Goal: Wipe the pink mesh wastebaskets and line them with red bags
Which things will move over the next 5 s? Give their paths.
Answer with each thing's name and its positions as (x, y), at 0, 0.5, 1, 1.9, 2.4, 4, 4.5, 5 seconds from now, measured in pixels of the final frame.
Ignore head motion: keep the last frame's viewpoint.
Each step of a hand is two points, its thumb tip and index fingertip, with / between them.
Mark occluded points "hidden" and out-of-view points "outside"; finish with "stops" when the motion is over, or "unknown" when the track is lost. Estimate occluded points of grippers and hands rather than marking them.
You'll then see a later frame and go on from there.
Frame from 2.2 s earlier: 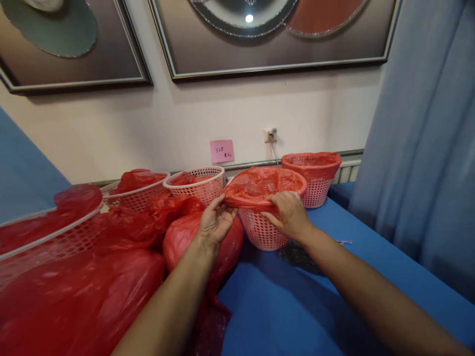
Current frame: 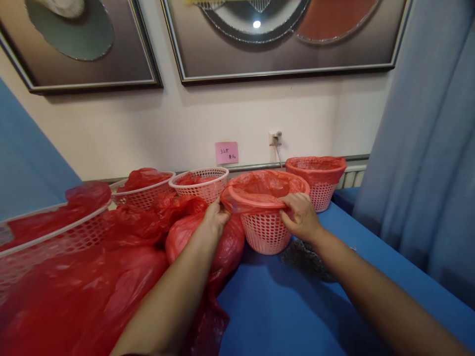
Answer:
left hand: (226, 194)/(226, 189) (225, 202)/(226, 198) (220, 208)/(215, 206) (243, 207)/(248, 199) (249, 208)/(253, 200) (242, 217)/(236, 212) (240, 205)/(235, 203) unknown
right hand: (283, 211)/(278, 206) (281, 211)/(276, 204) (281, 210)/(275, 204) (297, 198)/(300, 196) (294, 209)/(296, 194) (282, 213)/(290, 203) stops

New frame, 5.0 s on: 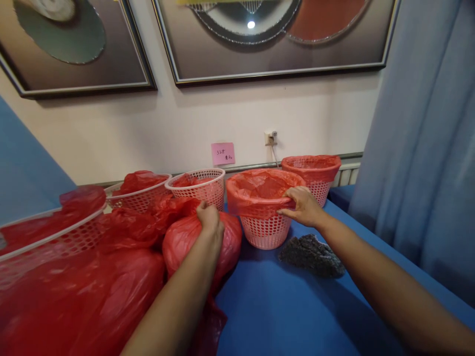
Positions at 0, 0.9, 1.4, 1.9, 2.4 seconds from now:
right hand: (277, 211)/(286, 204) (284, 210)/(277, 187) (275, 214)/(286, 187) (290, 217)/(289, 207) (275, 188)/(279, 196)

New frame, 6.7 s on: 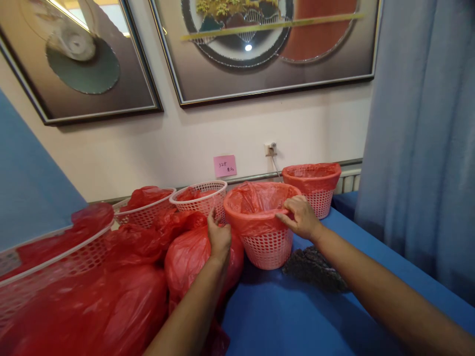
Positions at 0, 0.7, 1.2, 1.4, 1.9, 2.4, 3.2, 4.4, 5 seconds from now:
pink mesh wastebasket: (265, 230) (265, 231) (265, 229) (265, 230) (264, 228) (269, 225) (266, 202) (263, 209) (263, 209)
red plastic bin liner: (262, 203) (262, 205) (263, 203) (261, 204) (261, 202) (268, 197) (266, 182) (260, 189) (260, 189)
left hand: (234, 224)/(220, 210) (236, 206)/(237, 204) (233, 222)/(224, 214) (242, 233)/(234, 221) (245, 242)/(246, 237) (265, 220)/(266, 205) (262, 195)/(262, 194) (280, 227)/(279, 213) (247, 344)/(258, 321)
right hand: (276, 214)/(286, 217) (293, 199)/(289, 206) (293, 199)/(289, 205) (289, 212)/(292, 198) (286, 232)/(283, 226) (309, 238)/(306, 236) (300, 244)/(295, 242) (298, 251)/(295, 251) (284, 282)/(279, 277)

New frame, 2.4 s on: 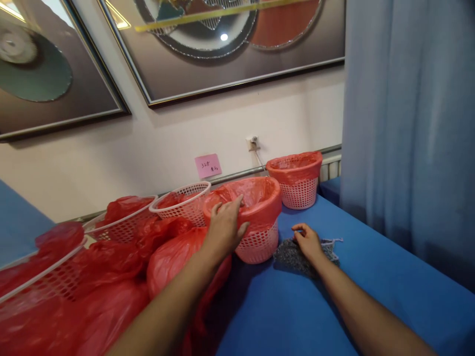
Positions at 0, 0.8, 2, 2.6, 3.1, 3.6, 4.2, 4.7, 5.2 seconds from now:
pink mesh wastebasket: (251, 225) (250, 200) (248, 207) stops
red plastic bin liner: (245, 198) (247, 180) (240, 188) stops
pink mesh wastebasket: (41, 279) (41, 279) (41, 279) (41, 279) (41, 279) outside outside (88, 317) (256, 273)
left hand: (244, 222)/(244, 205) (245, 194)/(245, 193) (262, 225)/(260, 211) (231, 352)/(238, 328) outside (13, 328)/outside outside unknown
right hand: (294, 232)/(292, 230) (287, 239)/(282, 237) (285, 246)/(282, 246) (270, 280)/(265, 275) (253, 317)/(249, 322) (263, 302)/(261, 305) (265, 307)/(261, 311) (264, 286)/(258, 281) (294, 271)/(274, 261)

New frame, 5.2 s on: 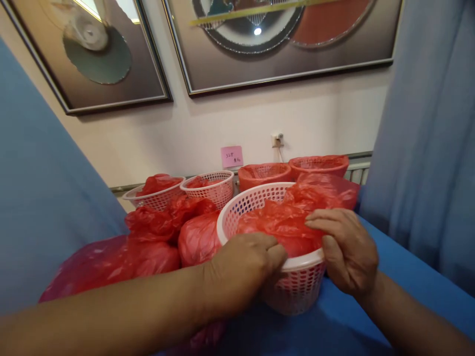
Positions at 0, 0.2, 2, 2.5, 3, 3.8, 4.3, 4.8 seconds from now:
pink mesh wastebasket: (282, 247) (281, 255) hidden hidden (278, 243) (305, 223) (295, 230) (302, 211)
crumpled red plastic bag: (297, 213) (297, 213) hidden hidden (148, 219) stops
left hand: (282, 277)/(275, 280) (282, 238)/(274, 202) unknown
right hand: (327, 244)/(311, 232) (319, 264)/(309, 266) unknown

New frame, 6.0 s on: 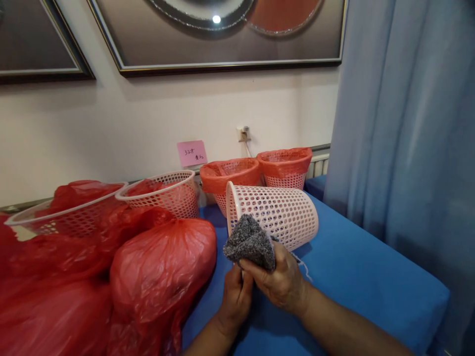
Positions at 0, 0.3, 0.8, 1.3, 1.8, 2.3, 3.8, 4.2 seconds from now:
pink mesh wastebasket: (273, 216) (272, 215) (258, 219) (254, 221) (261, 222) (257, 218) (261, 218) (256, 224)
dark gray cleaning cloth: (250, 243) (261, 243) (284, 225) (306, 219) (289, 231) (282, 244) (283, 248) (306, 227)
left hand: (252, 269)/(257, 267) (255, 265)/(261, 251) (263, 272)/(265, 255) (266, 274)/(270, 264) (258, 267)/(261, 253) (264, 278)/(269, 261) (271, 280)/(275, 268) (266, 280)/(278, 264)
right hand: (255, 271)/(241, 265) (263, 259)/(253, 244) (277, 247)/(274, 227) (299, 221)/(301, 204) (284, 243)/(279, 226) (271, 272)/(262, 256) (278, 276)/(268, 261) (302, 226)/(304, 211)

